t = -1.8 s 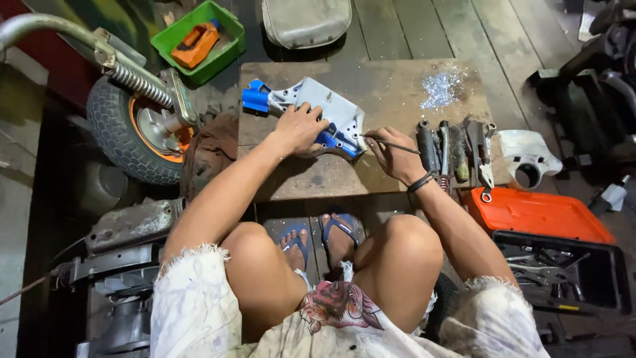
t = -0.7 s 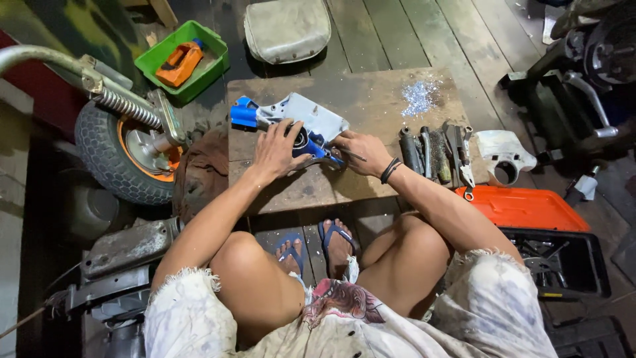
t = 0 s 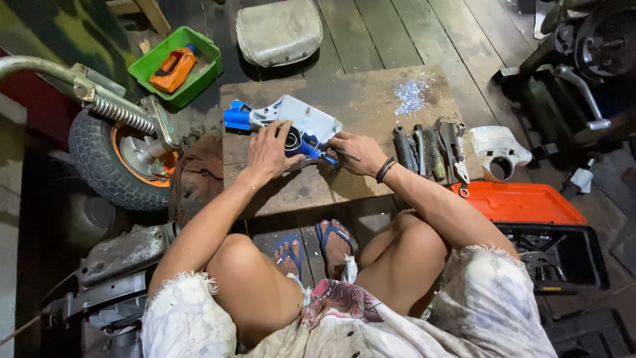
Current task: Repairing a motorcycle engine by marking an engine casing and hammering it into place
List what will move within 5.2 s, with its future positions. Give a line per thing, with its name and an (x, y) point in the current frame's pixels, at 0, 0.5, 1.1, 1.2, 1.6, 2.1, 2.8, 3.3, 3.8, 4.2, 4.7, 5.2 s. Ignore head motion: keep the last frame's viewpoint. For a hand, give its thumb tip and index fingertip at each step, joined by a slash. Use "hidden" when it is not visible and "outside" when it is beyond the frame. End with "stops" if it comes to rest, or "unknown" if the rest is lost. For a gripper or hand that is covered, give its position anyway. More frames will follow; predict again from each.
blue and silver engine casing: (291, 126) (290, 126) (291, 125) (289, 120) (286, 111) (285, 115) stops
thin metal scriber rod: (341, 152) (342, 152) (358, 142) (365, 144) (365, 147) (365, 147) (362, 149) (368, 149) (361, 154) stops
left hand: (300, 159)/(290, 122) (301, 161)/(285, 122) (302, 153)/(283, 119) (301, 149)/(281, 116) (300, 141)/(281, 110) (298, 144)/(278, 116) stops
right hand: (331, 153)/(331, 148) (334, 152)/(334, 147) (343, 139)/(342, 134) (345, 135)/(344, 131) (346, 145)/(349, 140) (346, 146)/(350, 145) (342, 148)/(346, 148) (347, 149)/(351, 147) (342, 150)/(350, 147) stops

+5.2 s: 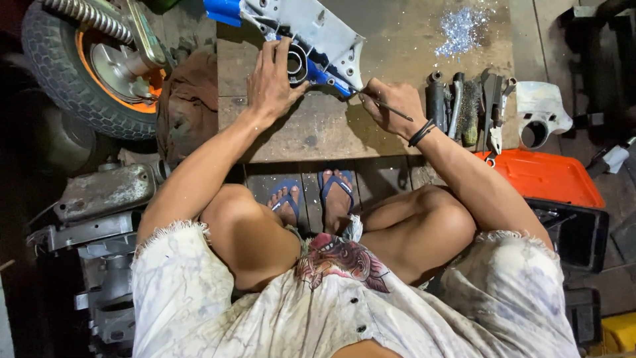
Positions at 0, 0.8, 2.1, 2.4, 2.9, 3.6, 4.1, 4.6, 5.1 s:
thin metal scriber rod: (385, 106) (389, 103) (386, 99) (382, 93) (381, 90) (376, 85) (391, 106) (396, 103) (406, 85)
left hand: (307, 80)/(289, 38) (307, 78)/(289, 37) (307, 77)/(289, 34) (307, 77)/(289, 35) (308, 79)/(289, 34) (308, 78)/(289, 34) (307, 77)/(289, 34) (308, 71)/(287, 23) (309, 70)/(289, 25)
right hand: (362, 96)/(371, 94) (364, 92)/(375, 94) (357, 89)/(363, 89) (352, 84)/(358, 87) (351, 81)/(357, 84) (349, 81)/(353, 80) (370, 94)/(370, 89) (383, 88)/(377, 81) (380, 76)/(375, 72)

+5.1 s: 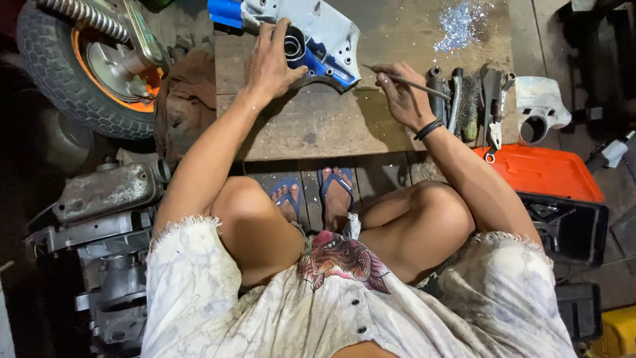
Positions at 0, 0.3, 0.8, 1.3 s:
thin metal scriber rod: (405, 82) (395, 87) stops
left hand: (308, 68)/(288, 22) (307, 68)/(287, 21) (309, 68)/(286, 20) (302, 80)/(267, 31)
right hand: (380, 73)/(374, 69) (367, 85)/(363, 79) stops

